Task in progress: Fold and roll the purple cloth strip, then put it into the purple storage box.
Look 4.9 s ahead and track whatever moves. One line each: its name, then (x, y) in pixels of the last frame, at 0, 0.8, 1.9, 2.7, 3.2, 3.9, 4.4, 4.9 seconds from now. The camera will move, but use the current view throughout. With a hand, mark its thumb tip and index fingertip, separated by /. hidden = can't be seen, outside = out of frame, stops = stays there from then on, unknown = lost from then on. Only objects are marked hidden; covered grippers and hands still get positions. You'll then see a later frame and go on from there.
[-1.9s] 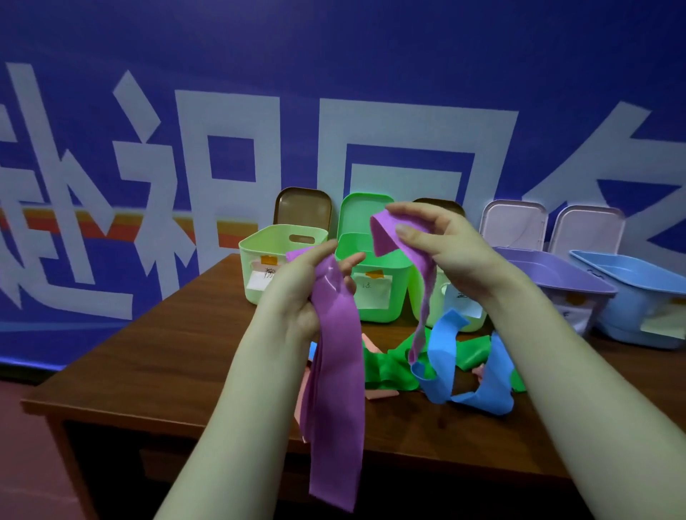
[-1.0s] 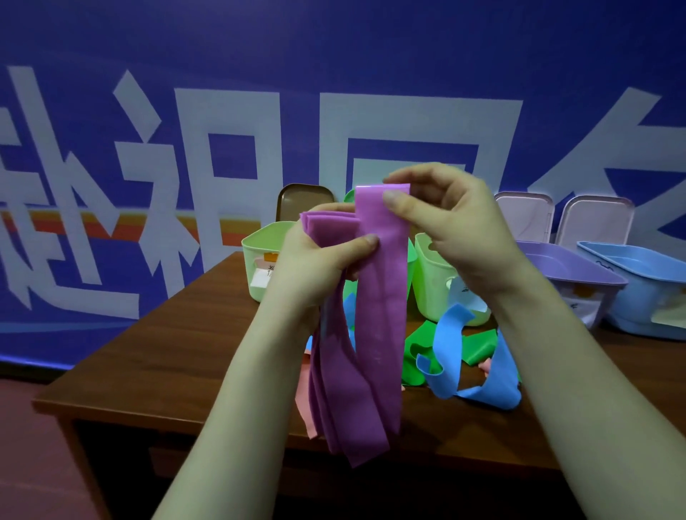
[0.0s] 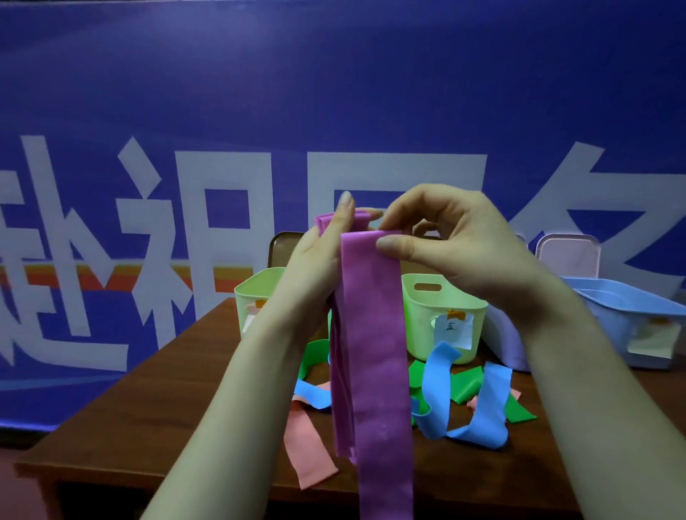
bunch of purple cloth strips: (341, 338) (383, 362) (387, 339) (395, 352) (395, 352) (416, 363) (408, 360) (399, 368)
left hand: (353, 193)/(382, 219) (336, 184)/(428, 234) (391, 256)/(402, 244) (380, 250)/(389, 238) (397, 260)/(394, 231) (382, 209)/(396, 251) (384, 246)/(396, 267) (388, 260)/(392, 267)
right hand: (374, 243)/(378, 229) (382, 228)/(391, 219) (401, 222)/(401, 194) (395, 266)/(386, 239) (416, 271)/(408, 236) (413, 274)/(402, 252) (418, 258)/(404, 236) (406, 261)/(387, 264)

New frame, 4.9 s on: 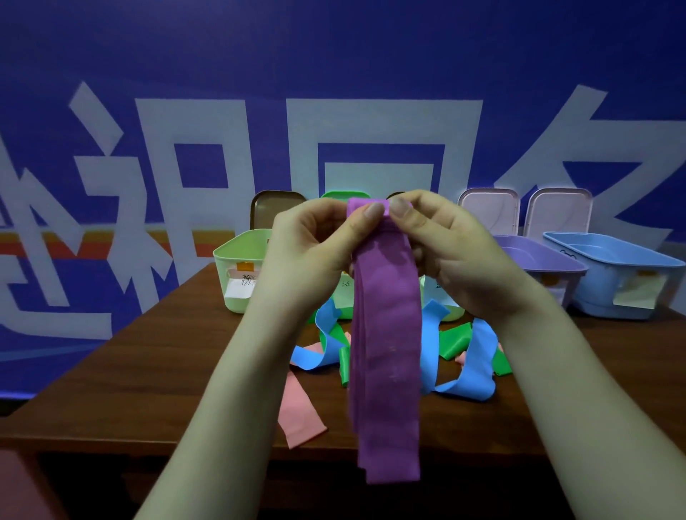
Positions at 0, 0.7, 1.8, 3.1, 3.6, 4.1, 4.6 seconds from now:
bunch of purple cloth strips: (386, 327) (381, 314) (382, 323) (360, 315) (349, 291) (344, 260) (360, 271)
left hand: (374, 208)/(378, 217) (373, 226)/(370, 189) (355, 253)/(364, 222) (356, 230)/(371, 223) (336, 221)/(340, 226) (326, 224)/(332, 223) (356, 242)/(351, 214)
right hand: (394, 208)/(373, 214) (393, 219)/(351, 239) (389, 240)/(366, 228) (359, 288)/(368, 233) (340, 266)/(342, 227) (324, 290)/(346, 235) (339, 282)/(353, 237)

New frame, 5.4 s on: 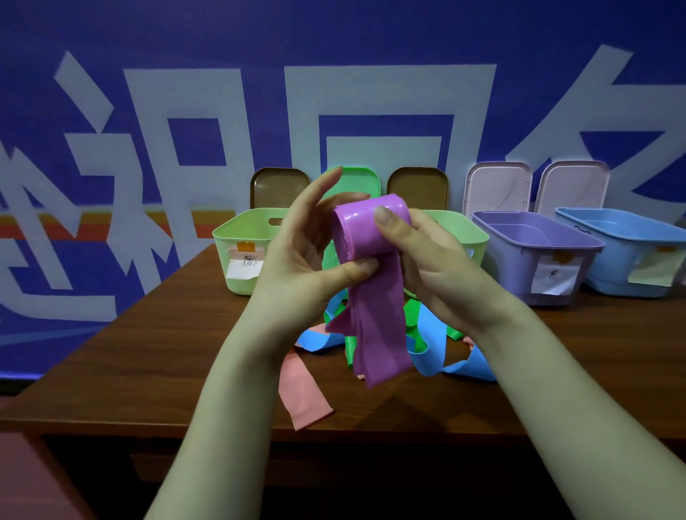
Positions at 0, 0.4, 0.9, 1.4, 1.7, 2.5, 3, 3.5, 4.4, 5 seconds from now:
bunch of purple cloth strips: (373, 255) (372, 243) (366, 226) (368, 221) (359, 224) (387, 235) (392, 228) (404, 236) (469, 196) (460, 10)
left hand: (372, 269)/(341, 182) (374, 263)/(343, 181) (364, 230)/(339, 179) (358, 236)/(336, 187) (353, 233)/(324, 184) (372, 265)/(364, 197) (380, 251)/(373, 213) (399, 281)/(372, 200) (461, 208)/(457, 192) (455, 3)/(447, 22)
right hand: (369, 214)/(362, 218) (386, 228)/(366, 195) (375, 243)/(372, 170) (376, 245)/(355, 228) (367, 265)/(352, 240) (396, 221)/(366, 218) (397, 242)/(390, 199) (419, 253)/(397, 227) (481, 206)/(467, 193) (471, 2)/(461, 11)

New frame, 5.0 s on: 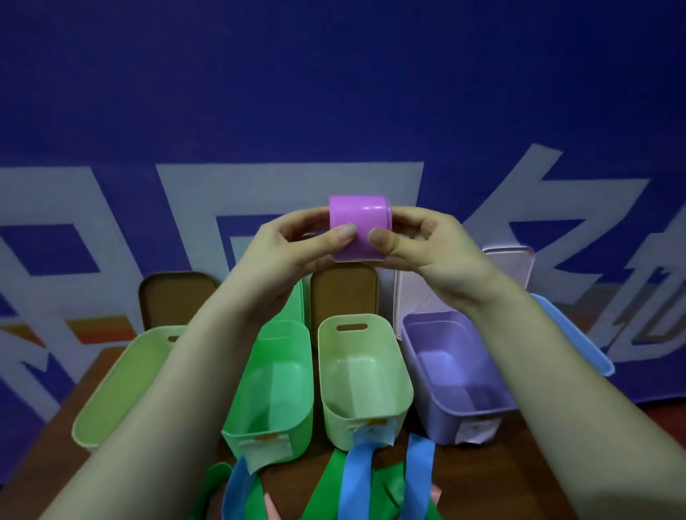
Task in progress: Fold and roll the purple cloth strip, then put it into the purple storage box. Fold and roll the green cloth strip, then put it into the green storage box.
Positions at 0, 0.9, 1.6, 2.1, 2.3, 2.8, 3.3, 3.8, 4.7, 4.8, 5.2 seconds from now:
bunch of purple cloth strips: (359, 225) (455, 251) (443, 327) (431, 344) (428, 344) (428, 339) (434, 337) (437, 339) (437, 345) stops
left hand: (349, 234)/(348, 214) (457, 256)/(436, 244) (442, 336)/(445, 326) (429, 340)/(433, 339) (425, 342)/(428, 341) (426, 339)/(425, 344) (435, 340)/(435, 336) (424, 328)/(425, 339) (395, 289)/(404, 293) (371, 296)/(383, 294) (299, 358)/(298, 353)
right hand: (370, 236)/(362, 214) (467, 268)/(453, 249) (458, 340)/(445, 330) (433, 348)/(429, 346) (435, 352)/(430, 353) (431, 341)/(428, 344) (437, 341)/(434, 338) (444, 342)/(433, 337) (438, 276)/(428, 272) (420, 276)/(412, 273) (316, 345)/(307, 337)

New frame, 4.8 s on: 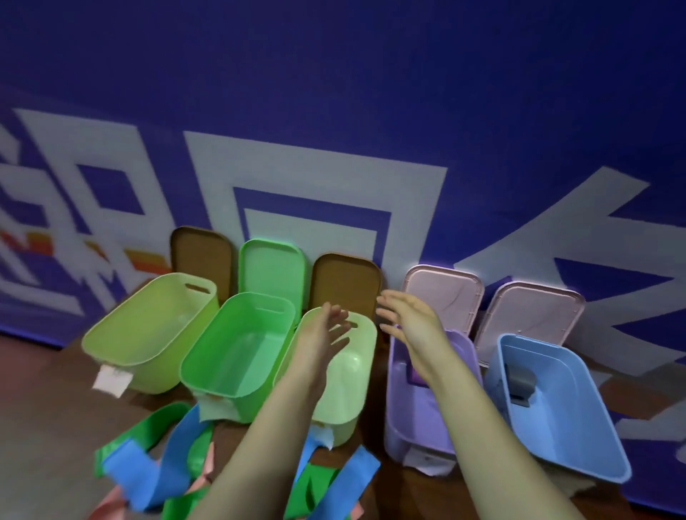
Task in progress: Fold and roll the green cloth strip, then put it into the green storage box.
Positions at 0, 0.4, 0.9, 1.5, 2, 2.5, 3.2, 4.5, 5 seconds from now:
green cloth strip: hidden (265, 482) (265, 482) (265, 482) (259, 472) (258, 464) (227, 392) (120, 509) outside
left hand: (329, 306)/(345, 307) (229, 348)/(236, 342) (162, 406)/(171, 407) (193, 462)/(196, 457) outside/(206, 496) outside/(198, 512) (111, 473)/(123, 467) outside (7, 513)/outside
right hand: (385, 300)/(379, 294) (242, 342)/(244, 330) (165, 407)/(181, 401) (202, 478)/(218, 460) (220, 506)/(213, 489) (226, 513)/(212, 501) (224, 458)/(217, 452) outside outside/(177, 495)

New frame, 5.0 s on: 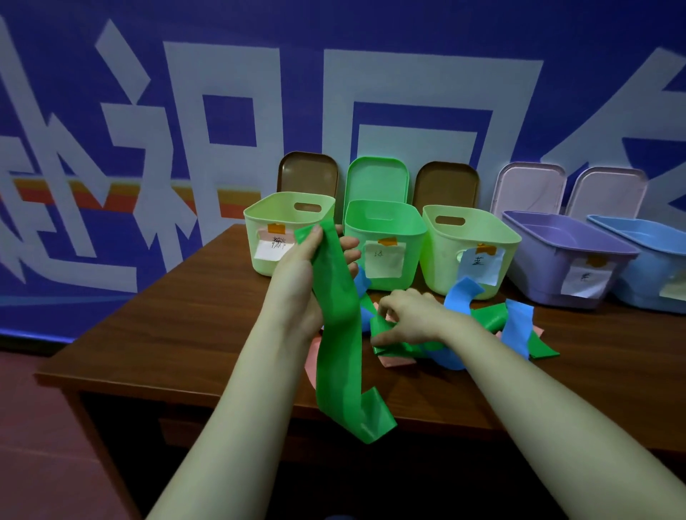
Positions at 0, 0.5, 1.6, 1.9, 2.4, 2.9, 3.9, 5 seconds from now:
green cloth strip: (341, 338) (343, 336) (344, 351) (336, 352) (343, 320) (369, 279) (381, 282) (379, 289)
green cloth strip: (399, 341) (413, 280) (382, 290) (383, 297) (395, 286) (422, 236) (393, 278) (386, 280)
left hand: (323, 226)/(347, 230) (347, 228)/(353, 231) (393, 245)/(376, 221) (396, 259)/(385, 235) (317, 205)/(332, 205) (374, 120)/(397, 119) (347, 98)/(419, 113) (369, 109)/(437, 139)
right hand: (367, 341)/(379, 316) (390, 241)/(407, 233) (412, 214)/(377, 220) (412, 214)/(408, 205) (416, 190)/(414, 180) (437, 94)/(445, 73) (386, 114)/(396, 100) (395, 132)/(413, 114)

